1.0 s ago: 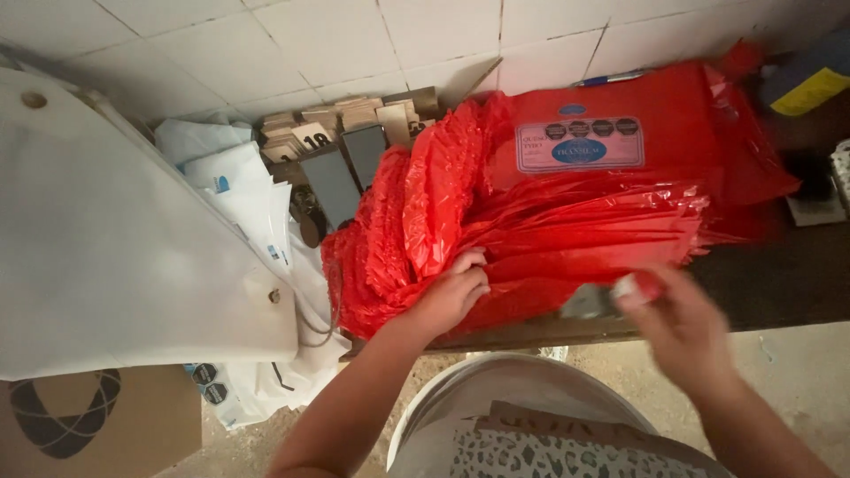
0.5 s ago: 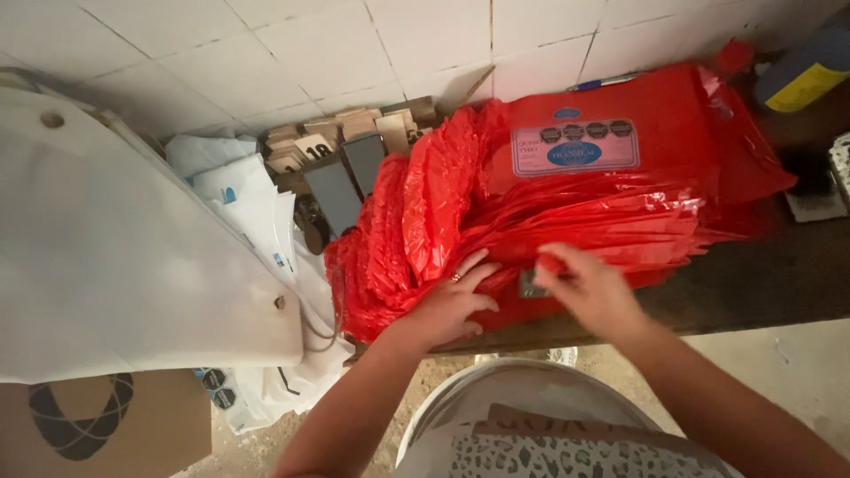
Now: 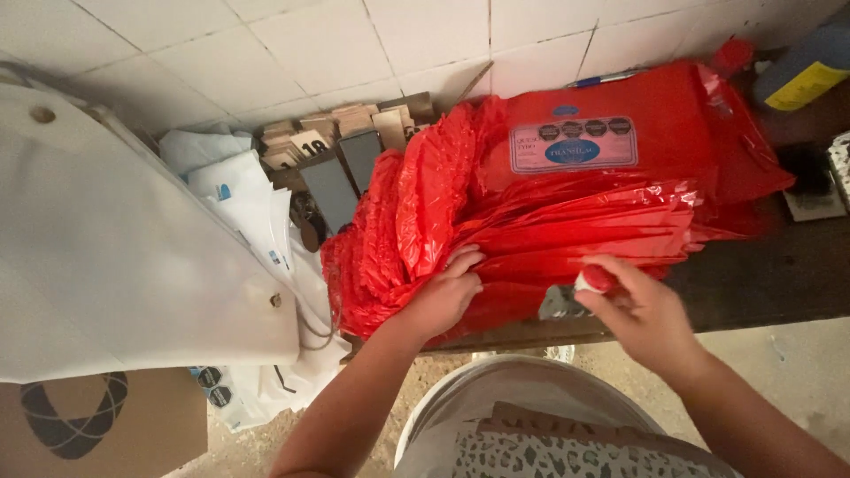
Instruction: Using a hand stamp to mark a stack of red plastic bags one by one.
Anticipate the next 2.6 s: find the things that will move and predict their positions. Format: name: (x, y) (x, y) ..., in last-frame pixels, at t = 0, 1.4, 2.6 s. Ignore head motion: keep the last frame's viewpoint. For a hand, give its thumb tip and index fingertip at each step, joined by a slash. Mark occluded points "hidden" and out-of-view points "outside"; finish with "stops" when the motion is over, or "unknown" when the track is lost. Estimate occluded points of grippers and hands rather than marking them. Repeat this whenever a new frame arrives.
hand stamp with red knob: (574, 295) (526, 286) outside
left hand: (484, 287)/(478, 286) (487, 311)/(488, 296) (498, 322)/(498, 305)
right hand: (582, 295)/(592, 258) (525, 294)/(523, 265) outside

